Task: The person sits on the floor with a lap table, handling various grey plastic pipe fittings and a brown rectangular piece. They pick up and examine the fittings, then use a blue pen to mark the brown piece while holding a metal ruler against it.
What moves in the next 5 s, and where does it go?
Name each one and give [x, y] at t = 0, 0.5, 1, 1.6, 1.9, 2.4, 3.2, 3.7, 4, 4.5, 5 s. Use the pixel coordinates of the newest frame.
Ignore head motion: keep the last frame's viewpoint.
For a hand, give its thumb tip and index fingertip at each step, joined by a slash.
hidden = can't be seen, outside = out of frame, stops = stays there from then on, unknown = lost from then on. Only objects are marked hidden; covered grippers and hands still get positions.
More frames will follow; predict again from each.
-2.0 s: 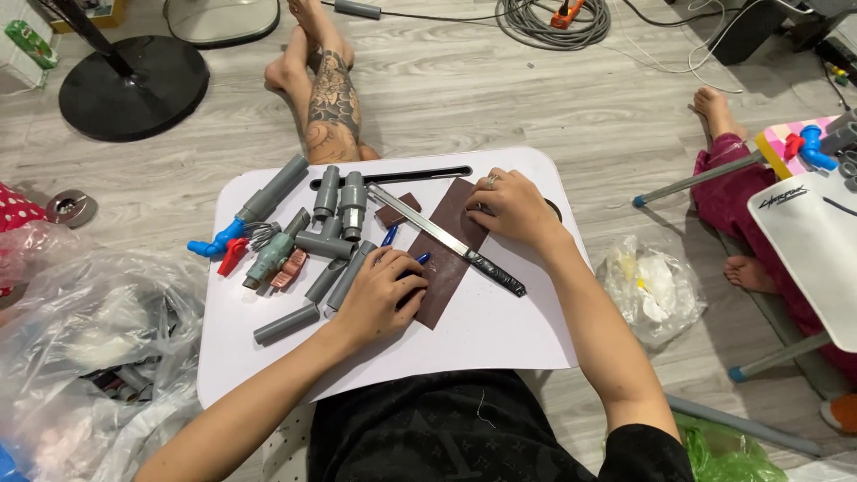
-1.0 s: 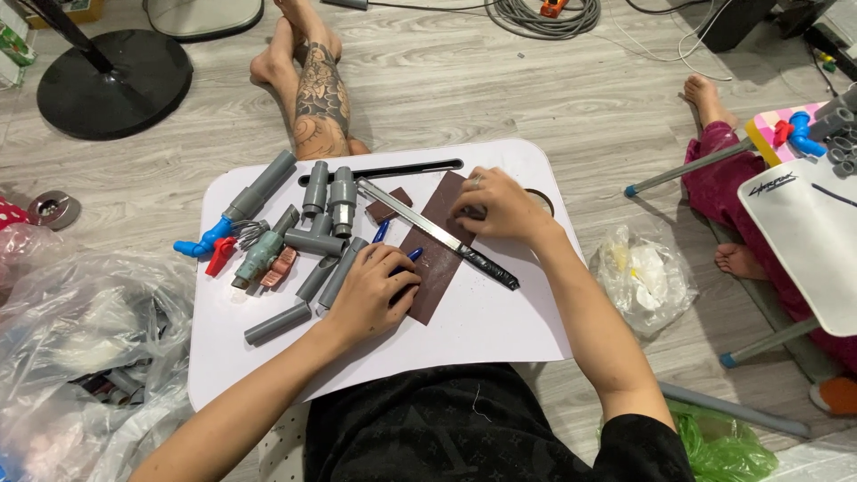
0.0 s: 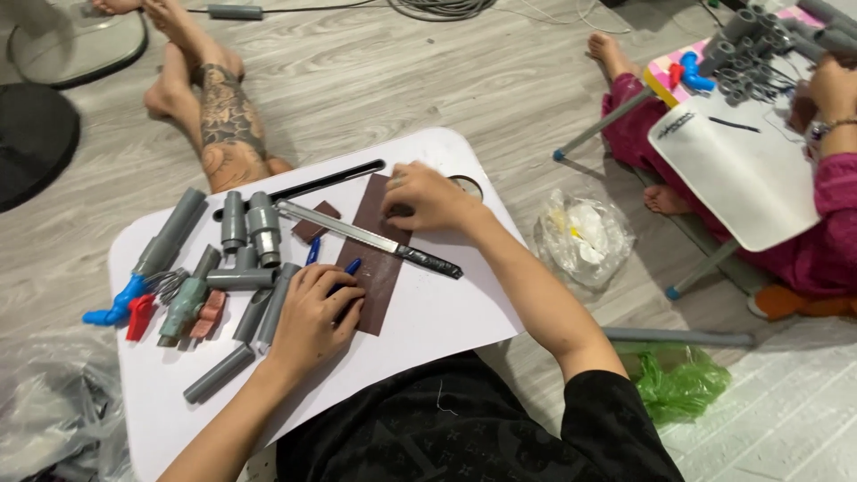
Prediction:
left hand: [361, 299]/[362, 294] [361, 309]/[365, 299] [361, 309]/[364, 298] [362, 308]/[366, 299] [364, 307]/[367, 296] [362, 301]/[362, 294] [353, 297]/[350, 292] [341, 297]/[349, 278] [347, 301]/[353, 287] [341, 291]/[350, 281] [344, 291]/[350, 289]

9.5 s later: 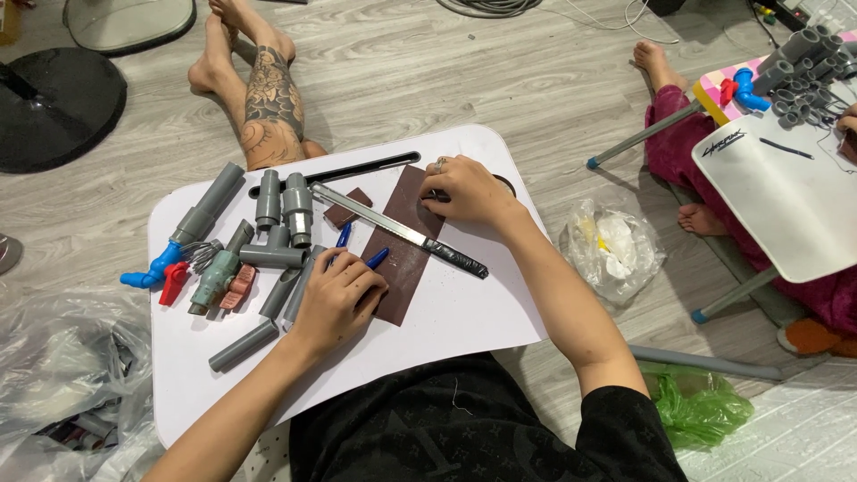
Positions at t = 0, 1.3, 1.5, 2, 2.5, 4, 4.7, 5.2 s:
blue-handled cutting pliers: [355, 254] [355, 254] [355, 254] [355, 254] [355, 254] [355, 254] [332, 277] [333, 266]
left hand: [383, 285]/[382, 286] [384, 283]/[380, 286] [383, 282]/[378, 286] [381, 282]/[378, 285] [381, 284]/[380, 286] [359, 281]/[374, 261] [313, 313]/[293, 303] [317, 285]/[295, 289]

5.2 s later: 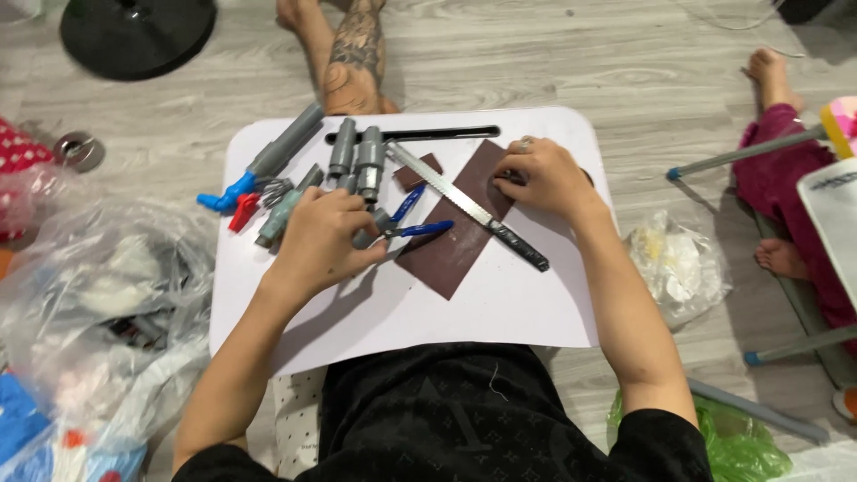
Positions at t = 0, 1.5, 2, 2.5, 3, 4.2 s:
blue-handled cutting pliers: [406, 224] [403, 214] [408, 218] [400, 234] [405, 239] [419, 243]
left hand: [389, 240]/[367, 239] [388, 205]/[386, 196] [406, 204]/[399, 195] [402, 203]/[400, 197] [411, 218]/[410, 210] [425, 227]/[421, 216]
right hand: [500, 183]/[501, 174] [503, 186]/[503, 177] [503, 185]/[503, 177] [502, 184]/[503, 174] [503, 183]/[502, 174] [418, 282]/[417, 216]

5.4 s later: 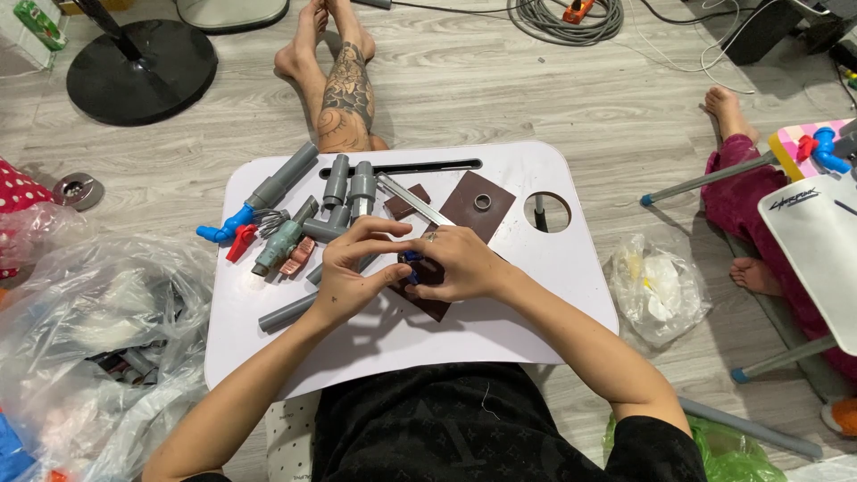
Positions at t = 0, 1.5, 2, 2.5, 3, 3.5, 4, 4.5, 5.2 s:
right hand: [413, 286]/[402, 247] [411, 295]/[400, 235] [409, 299]/[395, 228] [408, 288]/[400, 240] [411, 286]/[402, 243] [409, 288]/[402, 250] [410, 291]/[403, 244] [418, 301]/[407, 238] [420, 284]/[413, 245]

